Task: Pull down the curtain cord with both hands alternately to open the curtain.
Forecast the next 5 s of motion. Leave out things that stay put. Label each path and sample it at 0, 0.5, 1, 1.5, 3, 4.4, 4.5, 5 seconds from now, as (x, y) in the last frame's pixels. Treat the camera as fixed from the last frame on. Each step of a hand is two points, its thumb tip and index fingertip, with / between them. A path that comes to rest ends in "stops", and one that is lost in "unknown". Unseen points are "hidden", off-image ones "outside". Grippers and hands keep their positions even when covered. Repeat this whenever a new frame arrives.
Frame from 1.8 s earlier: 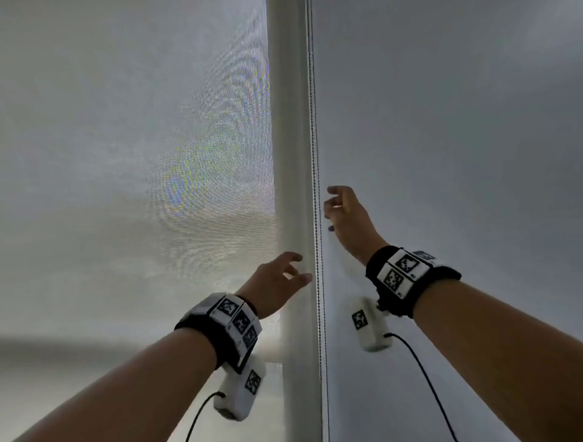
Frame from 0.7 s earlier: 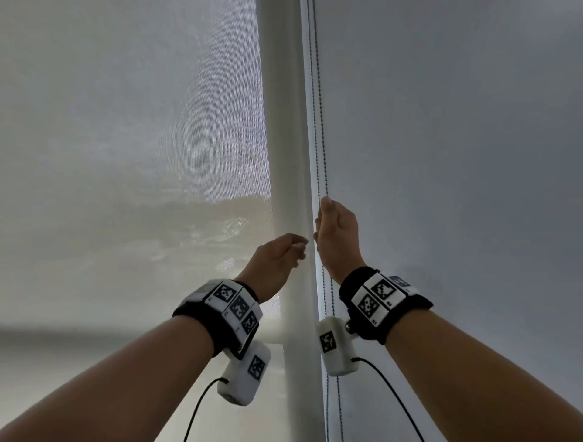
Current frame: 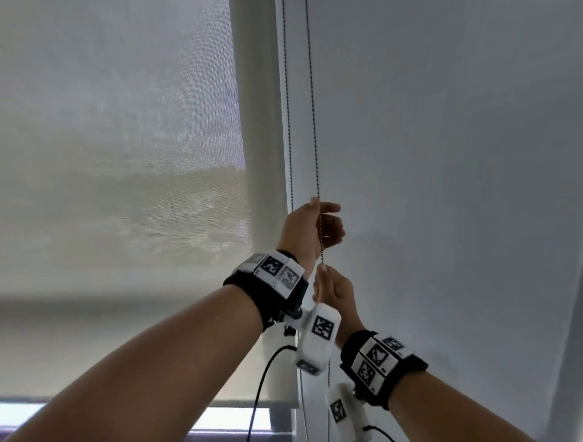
beaded curtain cord: (321, 228) (317, 228) (313, 247) (315, 235) (306, 224) (315, 235) stops
gray roller curtain: (144, 200) (152, 206) (139, 201) (132, 193) (130, 157) (152, 104) (155, 99) (146, 88)
left hand: (315, 201)/(339, 213) (319, 228)/(326, 242) (315, 295)/(319, 301) (301, 245)/(320, 255) (311, 234)/(317, 260) (315, 210)/(322, 224) (317, 221)/(322, 234) (315, 252)/(323, 268)
right hand: (317, 266)/(323, 292) (333, 264)/(317, 271) (308, 175)/(308, 198) (314, 193)/(316, 220) (304, 145)/(283, 154) (314, 283)/(320, 311) (315, 292)/(322, 316) (323, 223)/(305, 230)

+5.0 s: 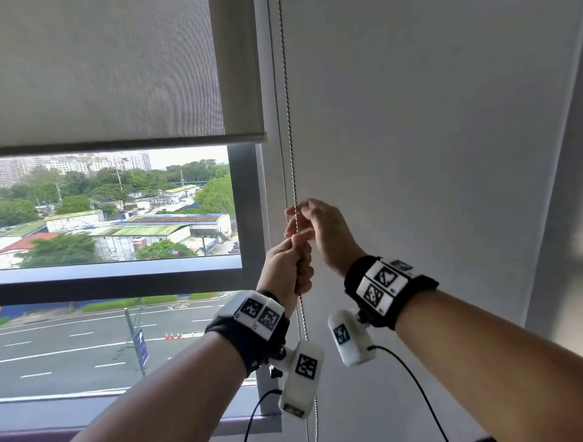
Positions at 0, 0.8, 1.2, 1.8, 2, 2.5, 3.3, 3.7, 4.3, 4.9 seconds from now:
beaded curtain cord: (297, 223) (300, 232) (301, 236) (293, 231) (293, 233) (297, 245) (304, 250) (298, 233) (295, 242) (300, 229)
gray roller curtain: (130, 73) (133, 57) (138, 44) hidden hidden hidden hidden hidden hidden hidden
left hand: (300, 238)/(307, 252) (278, 254)/(300, 263) (287, 181)/(311, 197) (294, 235)/(295, 265) (295, 242)/(293, 271) (300, 272)/(313, 296) (300, 199)/(311, 220) (299, 234)/(303, 260) (299, 272)/(306, 295) (273, 219)/(298, 223)
right hand: (307, 209)/(289, 217) (298, 207)/(299, 234) (300, 244)/(306, 269) (310, 274)/(298, 290) (303, 220)/(288, 225) (292, 183)/(295, 200) (306, 281)/(311, 305) (312, 272)/(299, 279) (291, 174)/(282, 192) (298, 234)/(295, 255)

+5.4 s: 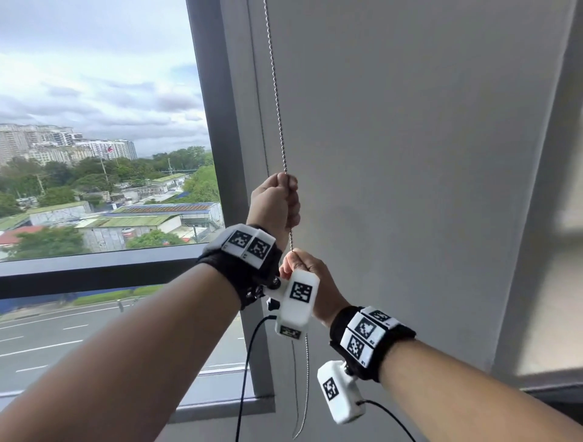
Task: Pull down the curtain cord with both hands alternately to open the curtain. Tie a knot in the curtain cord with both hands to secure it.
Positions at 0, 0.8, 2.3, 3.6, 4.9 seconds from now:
beaded curtain cord: (291, 232) (283, 229) (281, 198) (293, 193) (270, 167)
left hand: (283, 193)/(293, 189) (281, 270)/(290, 277) (280, 211)/(285, 205) (278, 159)/(296, 163) (272, 182)/(282, 179)
right hand: (290, 255)/(289, 275) (281, 169)/(274, 179) (300, 174)/(283, 176) (290, 175)/(283, 189) (273, 200)/(265, 198)

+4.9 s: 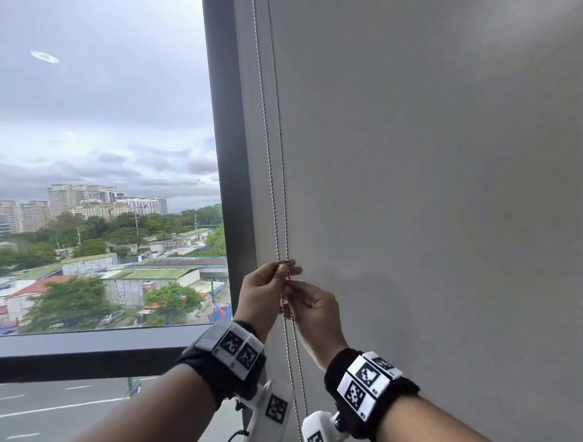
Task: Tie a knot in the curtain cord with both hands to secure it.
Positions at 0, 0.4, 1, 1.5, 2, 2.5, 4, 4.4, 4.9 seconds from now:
beaded curtain cord: (283, 251) (282, 257) (248, 273) (279, 243) (286, 218) (290, 206) (319, 228) (293, 231) (297, 234)
left hand: (285, 266)/(295, 264) (287, 271)/(297, 272) (253, 280)/(259, 295) (286, 285)/(302, 294) (275, 262)/(266, 242) (277, 241)/(280, 259) (256, 284)/(247, 300) (293, 230)/(293, 241) (287, 268)/(298, 272)
right hand: (285, 287)/(276, 284) (283, 306)/(289, 303) (289, 323)/(330, 330) (301, 213)/(284, 216) (290, 212)/(287, 219) (302, 204)/(294, 213) (323, 236)/(312, 236) (290, 249)/(282, 248) (306, 210)/(290, 202)

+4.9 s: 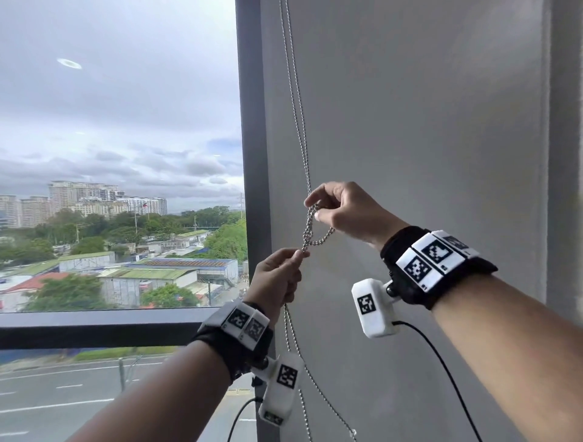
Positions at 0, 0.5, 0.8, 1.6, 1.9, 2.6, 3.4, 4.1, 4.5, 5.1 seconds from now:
beaded curtain cord: (309, 230) (303, 225) (304, 235) (316, 237) (312, 236) (291, 231) (296, 223) (293, 230) (299, 233) (313, 236)
left hand: (300, 254)/(308, 258) (300, 233)/(311, 237) (303, 249)/(314, 253) (293, 306)/(296, 314) (285, 223)/(297, 229) (295, 198)/(300, 203) (305, 217)/(288, 203) (288, 224)/(274, 213) (285, 259)/(278, 260) (266, 241)/(261, 252)
right hand: (316, 212)/(305, 206) (305, 216)/(300, 208) (306, 219)/(305, 210) (311, 213)/(311, 221) (305, 214)/(305, 219) (289, 227)/(287, 229) (295, 204)/(292, 201) (293, 218)/(292, 216) (302, 223)/(298, 222) (314, 225)/(311, 223)

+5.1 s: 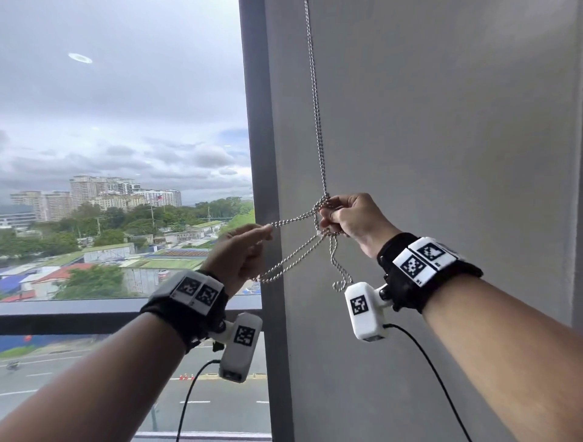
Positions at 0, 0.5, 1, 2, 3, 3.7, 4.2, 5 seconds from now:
beaded curtain cord: (322, 223) (316, 231) (325, 231) (311, 237) (307, 234) (295, 213) (288, 206) (296, 214)
left hand: (273, 229)/(268, 241) (302, 264)/(304, 268) (279, 320)/(278, 328) (303, 242)/(303, 250) (317, 323)/(322, 332) (292, 177)/(302, 181) (285, 198)/(297, 184) (294, 205)/(277, 201)
right hand: (322, 212)/(320, 210) (318, 208)/(310, 218) (330, 207)/(323, 216) (318, 223)/(301, 237) (301, 191)/(299, 199) (297, 194)/(291, 201) (310, 200)/(308, 204) (300, 201)/(286, 204)

